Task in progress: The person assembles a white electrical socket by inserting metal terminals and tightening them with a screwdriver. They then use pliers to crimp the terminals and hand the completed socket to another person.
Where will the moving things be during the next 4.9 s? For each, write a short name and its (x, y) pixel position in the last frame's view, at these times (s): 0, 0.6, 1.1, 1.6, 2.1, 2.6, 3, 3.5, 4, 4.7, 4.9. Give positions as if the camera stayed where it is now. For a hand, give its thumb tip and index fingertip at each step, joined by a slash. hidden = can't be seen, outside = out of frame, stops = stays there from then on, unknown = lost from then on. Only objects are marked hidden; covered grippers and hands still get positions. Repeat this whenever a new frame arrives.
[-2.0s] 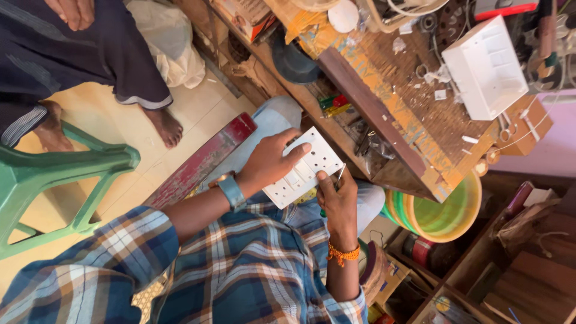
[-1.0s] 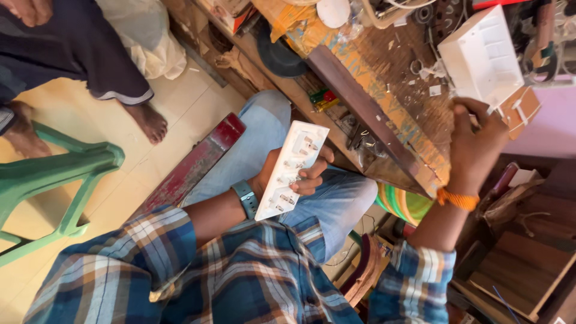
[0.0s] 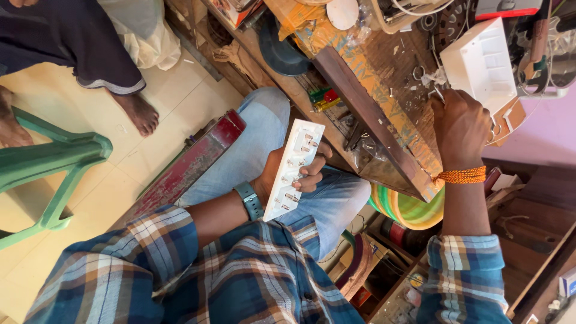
white electrical socket plate: (293, 169) (302, 143) (335, 157) (331, 159) (331, 162) (327, 164) (327, 169) (325, 172) (321, 171) stops
green-handled screwdriver: (441, 97) (446, 95) (421, 115) (386, 143) (384, 150) (378, 155) (378, 156) (386, 166) (379, 168) (367, 166) (373, 168)
left hand: (305, 146)/(326, 158) (314, 117)/(351, 105) (344, 139)/(350, 157) (336, 134)/(354, 156) (333, 140)/(343, 167) (327, 144)/(340, 170) (332, 148)/(352, 160) (331, 147)/(348, 173) (330, 148)/(341, 171) (322, 148)/(336, 168) (328, 150)/(331, 181)
right hand: (434, 102)/(445, 102) (438, 103)/(448, 102) (384, 131)/(380, 126) (366, 137)/(367, 134) (367, 140)/(368, 139) (360, 150)/(363, 138) (365, 149)/(366, 143) (361, 155)/(360, 148) (352, 156)/(357, 146) (350, 154)/(351, 146) (352, 159)/(355, 152)

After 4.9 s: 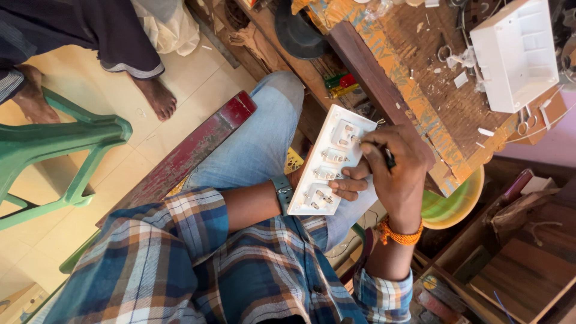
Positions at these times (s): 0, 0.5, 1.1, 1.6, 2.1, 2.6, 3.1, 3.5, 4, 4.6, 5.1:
green-handled screwdriver: (388, 156) (396, 159) (383, 161) (377, 163) (375, 163) (381, 165) (378, 165) (384, 177) (380, 180) (374, 172) (344, 181)
left hand: (341, 136)/(342, 169) (340, 136)/(352, 162) (330, 137)/(347, 163) (332, 137)/(350, 162) (333, 136)/(352, 159) (345, 144)/(345, 169) (340, 137)/(351, 162) (336, 141)/(351, 167) (333, 143)/(349, 168) (331, 139)/(349, 164) (339, 129)/(369, 141)
right hand: (366, 146)/(370, 138) (367, 145)/(368, 143) (361, 145)/(363, 141) (360, 148)/(365, 137) (363, 148)/(369, 137) (364, 149)/(371, 140) (360, 150)/(370, 148) (374, 158)/(370, 149) (376, 161)/(364, 151) (371, 158)/(359, 152) (378, 150)/(375, 144)

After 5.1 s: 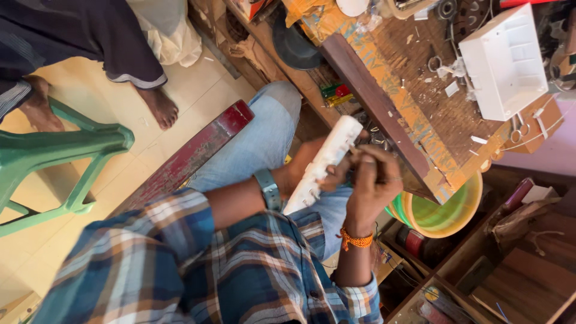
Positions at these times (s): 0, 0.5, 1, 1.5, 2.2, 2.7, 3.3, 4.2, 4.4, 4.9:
white electrical socket plate: (322, 166) (269, 164) (251, 189) (241, 185) (239, 182) (238, 181) (239, 183) (241, 182) (247, 182) (245, 184)
green-handled screwdriver: (340, 188) (323, 194) (331, 200) (330, 200) (285, 171) (276, 168) (278, 165) (297, 162) (450, 160) (412, 82)
left hand: (333, 137)/(362, 148) (291, 142)/(287, 125) (267, 186)/(273, 168) (259, 172)/(263, 158) (254, 169)/(254, 159) (253, 168)/(253, 156) (255, 168)/(255, 161) (256, 166)/(256, 159) (255, 168)/(247, 163) (255, 169)/(263, 147)
right hand: (371, 158)/(368, 152) (331, 199)/(329, 191) (349, 197)/(332, 199) (336, 203)/(336, 196) (279, 175)/(303, 155) (271, 170)/(285, 150) (267, 162)/(286, 149) (292, 155)/(308, 144) (430, 144)/(432, 136) (410, 87)/(410, 69)

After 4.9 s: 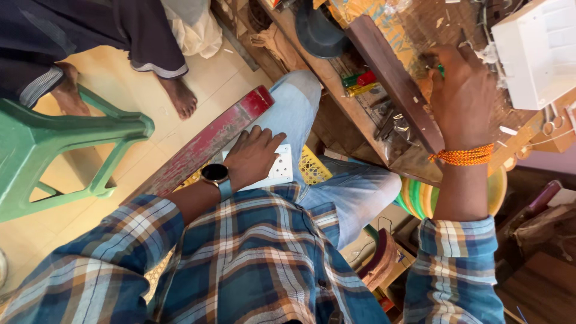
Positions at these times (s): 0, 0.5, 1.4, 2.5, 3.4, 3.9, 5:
green-handled screwdriver: (440, 70) (385, 186) (350, 192) (377, 199) (402, 197) (440, 208) (367, 218)
left hand: (273, 157)/(282, 137) (293, 167)/(297, 152) (352, 183)/(351, 175) (380, 178)/(376, 165) (405, 174)/(400, 161) (430, 86)/(442, 86) (279, 164)/(290, 145)
right hand: (437, 76)/(438, 56) (380, 171)/(387, 160) (370, 175)/(349, 180) (387, 170)/(375, 179) (428, 169)/(403, 172) (434, 188)/(431, 188) (367, 198)/(364, 192)

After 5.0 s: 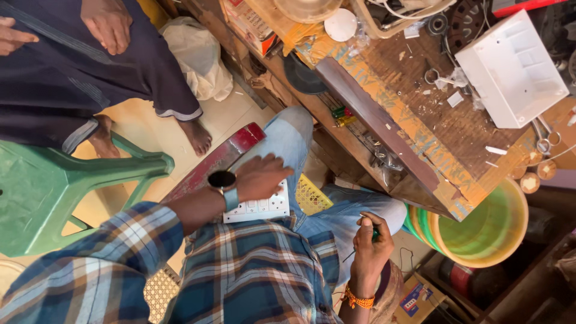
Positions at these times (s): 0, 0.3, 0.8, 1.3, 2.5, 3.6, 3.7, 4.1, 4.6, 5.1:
white electrical socket plate: (257, 203) (258, 206) (278, 180) (312, 164) (308, 157) (311, 180) (311, 180) (307, 186) (307, 180) (299, 180)
green-handled screwdriver: (367, 239) (368, 238) (369, 240) (380, 201) (357, 172) (370, 192) (368, 192) (361, 191) (358, 189) (435, 106)
left hand: (281, 191)/(290, 174) (282, 207)/(289, 182) (294, 181)/(294, 175) (328, 153)/(331, 143) (326, 165)/(331, 147) (340, 164)/(345, 142) (340, 164)/(344, 142) (332, 166)/(333, 146) (338, 156)/(342, 138) (330, 150)/(349, 143)
right hand: (365, 220)/(363, 214) (366, 219)/(363, 214) (369, 220)/(363, 215) (373, 179)/(369, 182) (340, 154)/(348, 152) (347, 177)/(352, 167) (346, 178)/(351, 167) (342, 178)/(347, 165) (343, 174)/(352, 160) (415, 97)/(414, 82)

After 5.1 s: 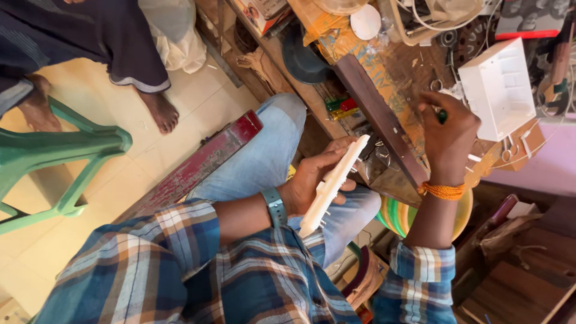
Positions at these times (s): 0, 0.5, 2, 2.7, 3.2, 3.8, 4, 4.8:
white electrical socket plate: (334, 185) (333, 183) (349, 174) (345, 166) stops
green-handled screwdriver: (441, 116) hidden (402, 172) (397, 165) (400, 162) (396, 161) (401, 161) hidden
left hand: (341, 149)/(357, 143) (343, 149)/(372, 152) (360, 140)/(376, 123) (356, 135)/(379, 122) (358, 133)/(376, 122) (360, 130)/(374, 119) (360, 128)/(375, 119) (359, 133)/(377, 123)
right hand: (422, 106)/(425, 91) (413, 106)/(415, 98) (381, 155)/(385, 149) (376, 141)/(379, 135) (374, 143)/(379, 138) (375, 140)/(384, 142) (386, 141)/(390, 137) (399, 153)/(385, 139)

